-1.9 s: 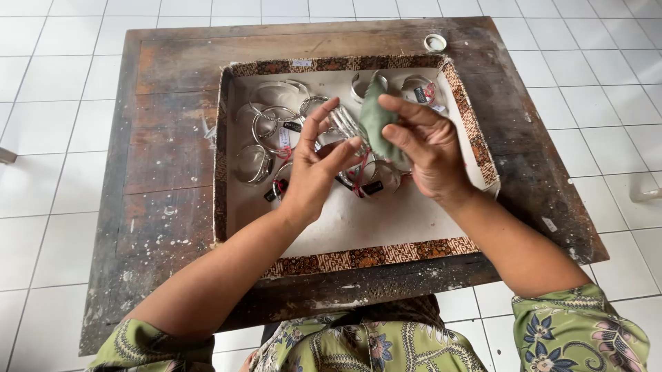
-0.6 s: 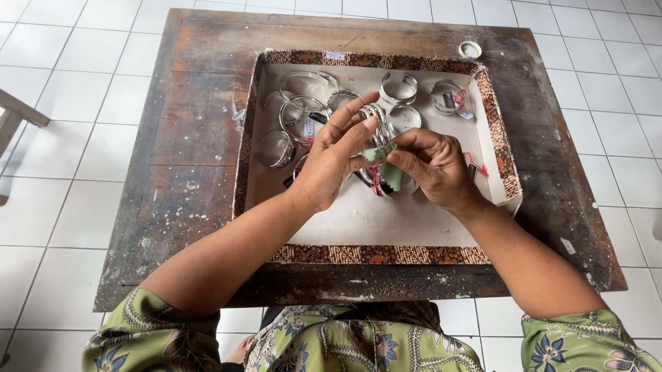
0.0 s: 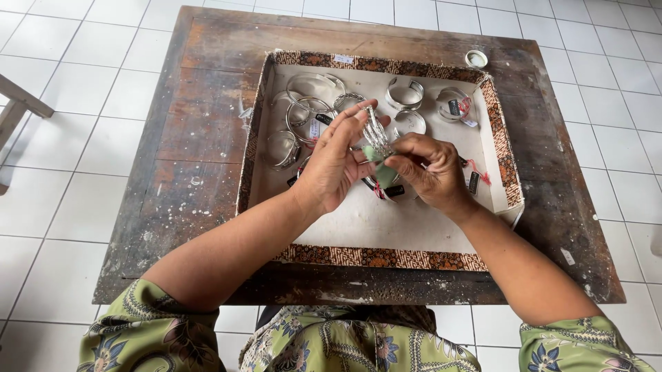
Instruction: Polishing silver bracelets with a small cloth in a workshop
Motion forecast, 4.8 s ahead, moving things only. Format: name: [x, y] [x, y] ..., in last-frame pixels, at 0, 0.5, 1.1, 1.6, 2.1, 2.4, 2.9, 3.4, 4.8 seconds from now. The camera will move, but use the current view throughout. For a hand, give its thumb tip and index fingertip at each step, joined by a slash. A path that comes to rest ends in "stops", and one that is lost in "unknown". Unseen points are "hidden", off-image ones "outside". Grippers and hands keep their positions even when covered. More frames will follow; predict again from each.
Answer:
multi-band silver bracelet: [374, 134] [386, 134] [393, 139] [408, 131] [411, 160] [415, 149] [418, 148] [420, 153] [415, 148]
small green polishing cloth: [381, 165] [398, 173] [398, 174] [430, 144] [405, 119] [415, 115] [409, 118] [418, 122] [424, 117]
left hand: [364, 115]/[373, 103] [386, 136]/[382, 104] [393, 144]/[392, 110] [385, 127]/[387, 133] [406, 154]/[407, 169] [409, 164]/[405, 177] [413, 171]/[407, 182] [411, 171]/[405, 183] [401, 154]/[405, 164]
right hand: [381, 156]/[382, 154] [393, 155]/[394, 165] [399, 173]/[397, 166] [438, 142]/[423, 137] [419, 139]/[402, 129] [419, 134]/[413, 118] [423, 128]/[411, 118] [430, 131]/[419, 116] [428, 126]/[420, 111]

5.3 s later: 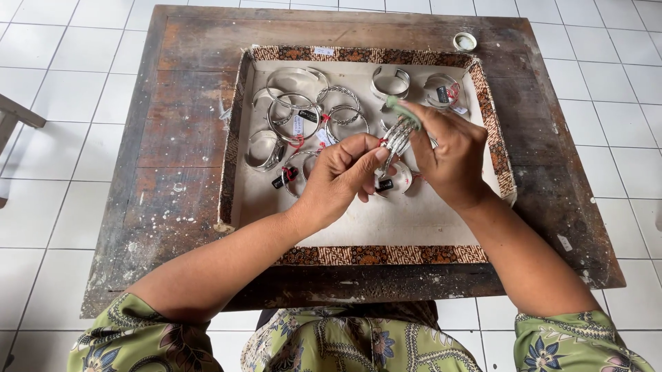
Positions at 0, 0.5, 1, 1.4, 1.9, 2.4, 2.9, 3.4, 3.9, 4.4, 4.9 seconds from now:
multi-band silver bracelet: [397, 141] [404, 145] [392, 158] [406, 147] [402, 141] [401, 145] [421, 169] [386, 114] [408, 131] [415, 147] [405, 150]
small green polishing cloth: [401, 110] [400, 117] [386, 122] [398, 120] [398, 113] [399, 120] [403, 142] [416, 102] [390, 115] [424, 121] [411, 126]
left hand: [387, 151]/[390, 160] [396, 167]/[394, 172] [388, 157]/[391, 167] [397, 176]/[396, 177] [395, 164]/[400, 158] [391, 162]/[393, 173] [404, 201]/[409, 199] [370, 148]/[379, 153] [387, 168]/[391, 169] [405, 174]/[405, 178] [401, 175]/[400, 177]
right hand: [410, 119]/[397, 104] [406, 125]/[399, 115] [392, 137]/[382, 127] [406, 131]/[396, 115] [409, 117]/[390, 108] [405, 127]/[395, 110] [402, 131]/[376, 135] [450, 110]/[392, 125] [393, 135]/[387, 139] [417, 117]/[403, 108] [418, 118]/[404, 108]

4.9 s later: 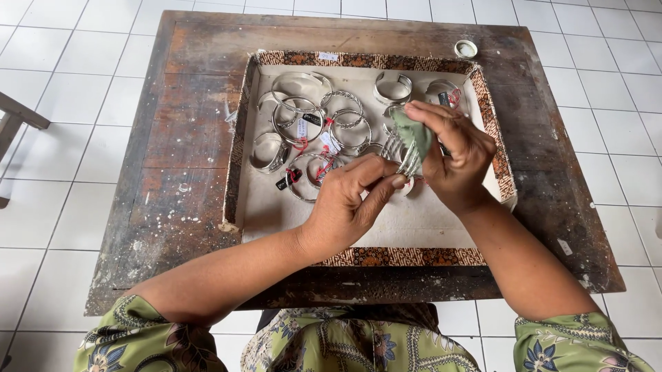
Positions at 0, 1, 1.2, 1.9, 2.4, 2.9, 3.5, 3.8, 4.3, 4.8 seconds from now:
multi-band silver bracelet: [405, 153] [368, 127] [359, 136] [354, 139] [352, 140] [349, 140] [351, 136] [348, 144] [350, 144] [350, 137]
small green polishing cloth: [412, 130] [390, 139] [366, 169] [366, 152] [371, 153] [373, 146] [370, 142] [361, 153] [358, 161] [365, 153]
left hand: [402, 178]/[401, 179] [335, 113]/[353, 114] [346, 111]/[368, 107] [348, 132]/[352, 117] [354, 141]/[350, 119] [338, 124]/[344, 109] [356, 138]/[359, 117] [331, 123]/[343, 116] [335, 124]/[351, 120] [358, 139]/[357, 111]
right hand: [419, 122]/[405, 113] [382, 155]/[388, 142] [363, 175]/[366, 167] [358, 159]/[358, 163] [363, 161]/[364, 161] [380, 154]/[371, 144] [371, 154]/[368, 162] [362, 162]/[366, 170] stops

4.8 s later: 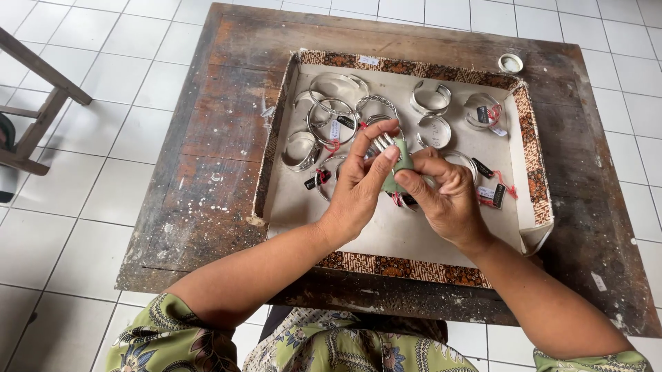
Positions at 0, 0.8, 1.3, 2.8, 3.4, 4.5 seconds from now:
multi-band silver bracelet: [385, 148] [387, 149] [409, 150] [393, 154] [397, 142] [395, 141]
small green polishing cloth: [398, 165] [400, 165] [430, 142] [411, 162] [414, 166] [413, 161]
left hand: [394, 151]/[394, 122] [391, 151]/[394, 127] [395, 149]/[401, 147] [393, 149]/[398, 139] [409, 162]/[394, 106] [407, 169]/[385, 102]
right hand: [399, 174]/[395, 178] [398, 167]/[388, 167] [442, 138]/[439, 162] [424, 165]/[412, 151] [423, 158]/[420, 169] [419, 158]/[410, 162]

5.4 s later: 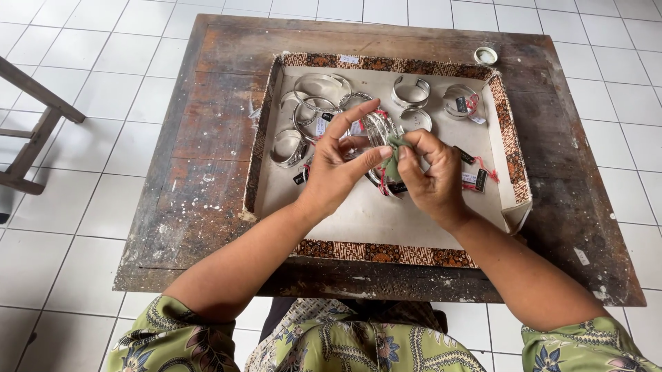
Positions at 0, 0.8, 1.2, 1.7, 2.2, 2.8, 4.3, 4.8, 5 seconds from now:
small green polishing cloth: [393, 158] [398, 146] [404, 141] [399, 148] [391, 155] [394, 159] [374, 162] [379, 161] [380, 158]
left hand: [391, 151]/[373, 104] [393, 156]/[380, 110] [388, 144]/[370, 98] [388, 152]/[375, 104] [392, 166]/[377, 111] [385, 159]/[382, 105] [355, 121]/[378, 133] [363, 125]/[373, 130] [361, 118]/[373, 132]
right hand: [401, 152]/[396, 159] [397, 138]/[389, 143] [402, 147]/[395, 146] [395, 135]/[388, 139] [397, 133]/[399, 129] [400, 143]/[396, 150] [382, 157]/[383, 156] [391, 155]/[392, 161] [389, 153]/[392, 158]

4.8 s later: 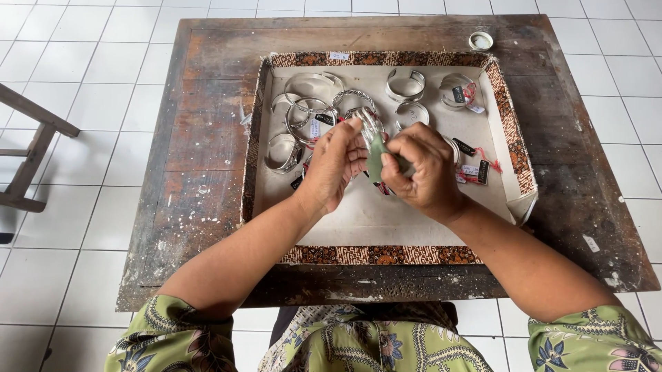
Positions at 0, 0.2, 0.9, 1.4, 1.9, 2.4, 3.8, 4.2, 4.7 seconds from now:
multi-band silver bracelet: [370, 130] [368, 130] [379, 130] [382, 122] [370, 118] [383, 139] [376, 127] [371, 124] [385, 126]
small green polishing cloth: [376, 160] [377, 157] [386, 158] [393, 148] [383, 152] [401, 139] [393, 151] [394, 149] [408, 132]
left hand: [358, 123]/[368, 128] [355, 117]/[369, 130] [375, 135]/[375, 111] [383, 162]/[368, 86] [372, 131]/[357, 85] [387, 163]/[394, 107] [387, 155]/[370, 91] [388, 150]/[364, 84] [363, 127]/[368, 117]
right hand: [389, 153]/[391, 159] [387, 151]/[390, 156] [397, 147]/[398, 162] [402, 132]/[391, 153] [381, 141]/[365, 148] [399, 119]/[386, 138] [389, 129]/[383, 149] [386, 130]/[380, 147] [412, 111]/[399, 114]

